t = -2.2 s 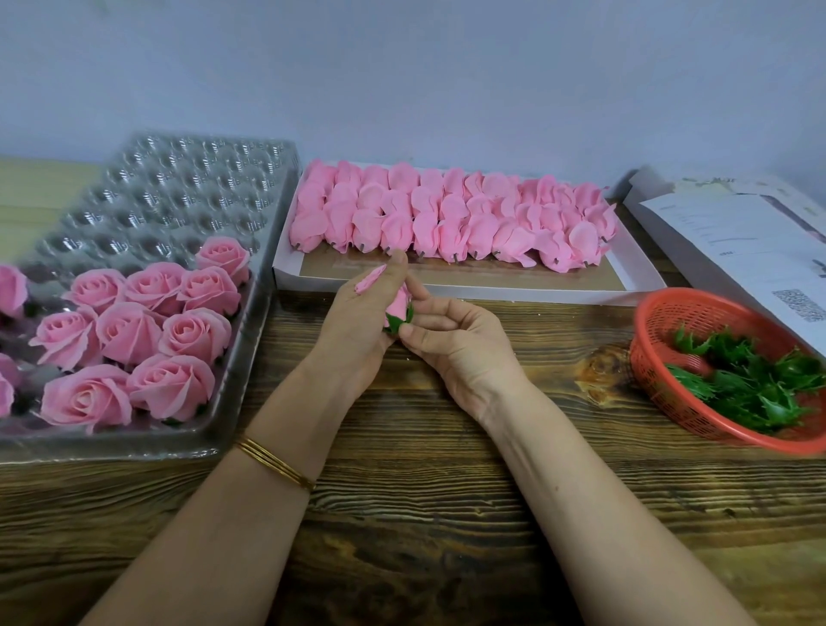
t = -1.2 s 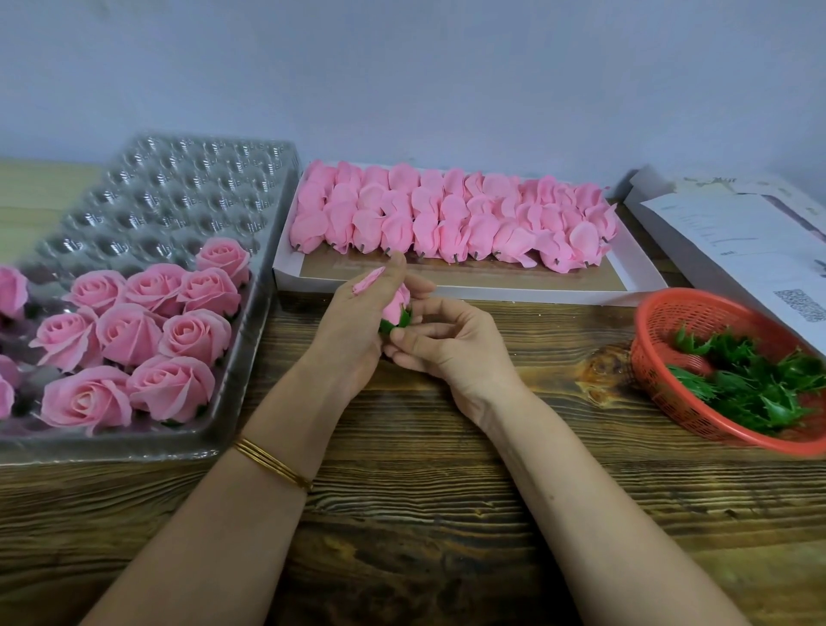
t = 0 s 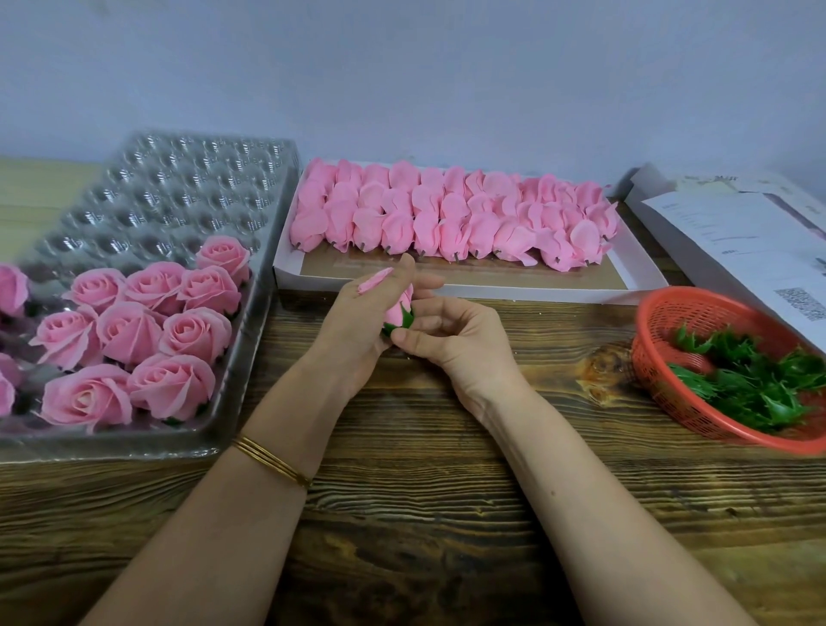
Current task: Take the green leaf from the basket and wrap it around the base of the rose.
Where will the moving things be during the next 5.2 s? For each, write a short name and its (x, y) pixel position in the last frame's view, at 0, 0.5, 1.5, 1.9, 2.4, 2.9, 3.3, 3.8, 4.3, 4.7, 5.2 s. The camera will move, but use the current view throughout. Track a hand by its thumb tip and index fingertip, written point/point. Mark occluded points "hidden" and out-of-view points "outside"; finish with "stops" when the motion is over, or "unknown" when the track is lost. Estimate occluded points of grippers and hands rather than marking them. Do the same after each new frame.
pink rose with green leaf base: (391, 298) (391, 300) (397, 302) (394, 300) (396, 303) (394, 300) (395, 298) (394, 291) (397, 285) (393, 288) (372, 280)
left hand: (412, 258)/(443, 287) (415, 259)/(445, 288) (424, 265)/(453, 288) (410, 255)/(446, 278) (418, 260)/(454, 284) (417, 254)/(451, 281) (431, 269)/(426, 286) (442, 273)/(421, 293) (449, 312)/(443, 298) (447, 311)/(437, 322) (423, 282)/(425, 293)
right hand: (393, 343)/(400, 317) (396, 348)/(396, 316) (398, 350)/(394, 313) (409, 338)/(394, 314) (405, 341)/(392, 316) (401, 341)/(394, 303) (395, 345)/(396, 308) (396, 339)/(398, 309) (408, 324)/(397, 298) (407, 331)/(396, 318) (405, 336)/(386, 322)

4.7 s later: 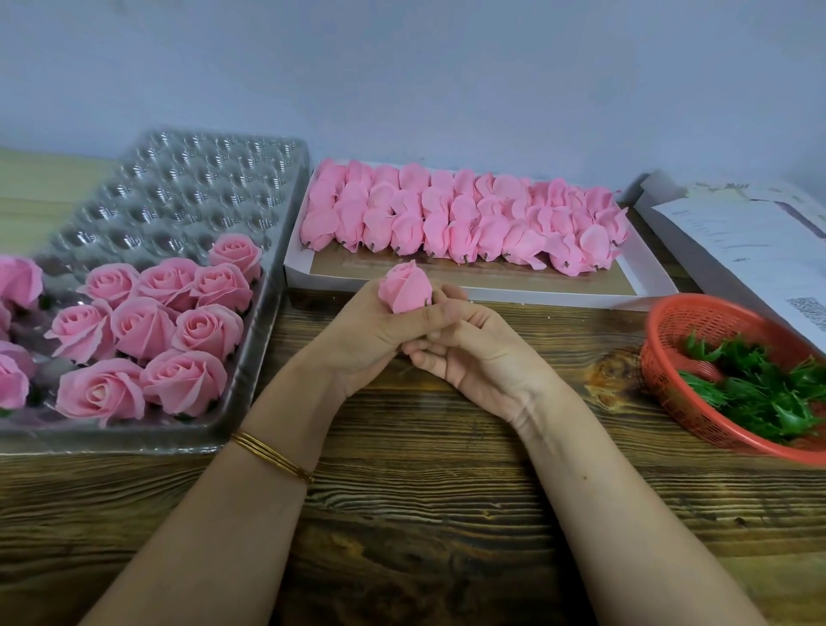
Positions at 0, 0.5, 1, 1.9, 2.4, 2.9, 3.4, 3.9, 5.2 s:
pink rose with green leaf base: (405, 289) (384, 280) (391, 281) (427, 312) (436, 319) (441, 328) (438, 311) (434, 309) (441, 315)
left hand: (459, 313)/(449, 323) (435, 284)/(436, 294) (446, 284)/(440, 305) (450, 328)/(444, 336) (470, 337)/(464, 323) (470, 349)/(472, 322) (468, 339)/(466, 319) (460, 330)/(457, 325) (469, 343)/(464, 318)
right hand: (418, 332)/(408, 319) (416, 338)/(396, 322) (412, 339)/(408, 329) (412, 317)/(415, 284) (444, 289)/(438, 273) (421, 318)/(430, 304) (414, 325)/(412, 289) (411, 328)/(409, 280) (409, 327)/(415, 304)

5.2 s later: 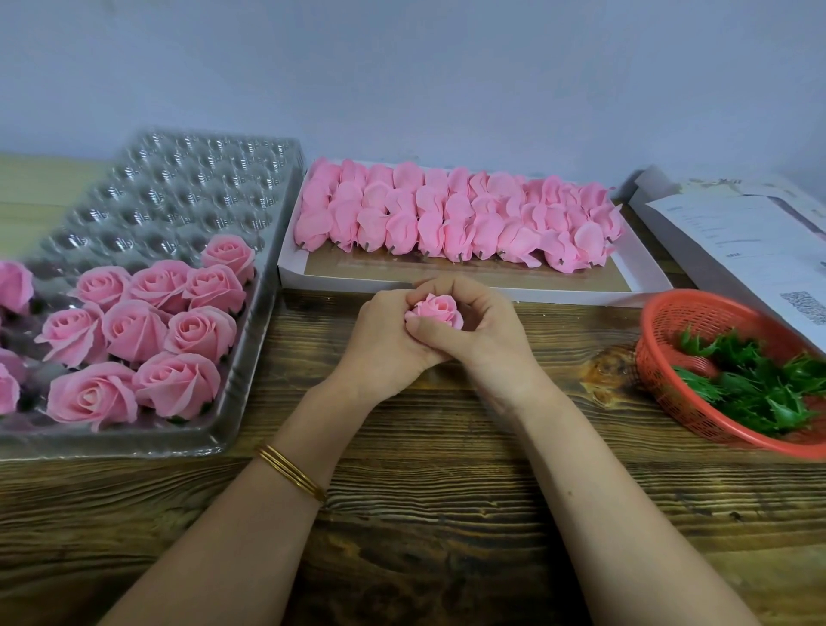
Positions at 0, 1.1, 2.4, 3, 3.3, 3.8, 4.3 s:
left hand: (464, 342)/(458, 316) (464, 340)/(461, 323) (457, 328)/(459, 312) (441, 310)/(450, 321) (434, 309)/(437, 325) (461, 336)/(460, 318) (472, 347)/(470, 324)
right hand: (403, 326)/(409, 303) (412, 324)/(413, 306) (395, 321)/(412, 289) (412, 285)/(411, 271) (397, 293)/(411, 302) (452, 277)/(443, 254) (433, 318)/(434, 298)

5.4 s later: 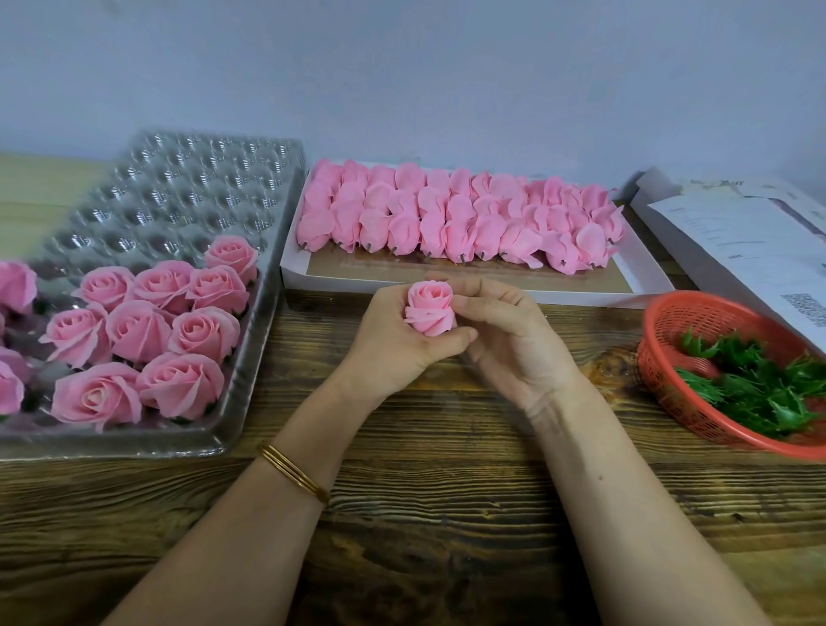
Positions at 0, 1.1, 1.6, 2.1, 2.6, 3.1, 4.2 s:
pink rose with green leaf base: (430, 308) (409, 293) (417, 295) (421, 299) (419, 298) stops
left hand: (470, 337)/(470, 309) (447, 311)/(421, 285) (472, 310)/(439, 296) (472, 316)/(447, 293) (471, 321)/(450, 299) (457, 318)/(439, 260) (443, 312)/(423, 301)
right hand: (449, 307)/(428, 295) (444, 305)/(409, 300) (435, 318)/(396, 302) (437, 328)/(395, 305) (437, 330)/(399, 303) (425, 333)/(409, 312) (415, 343)/(411, 313)

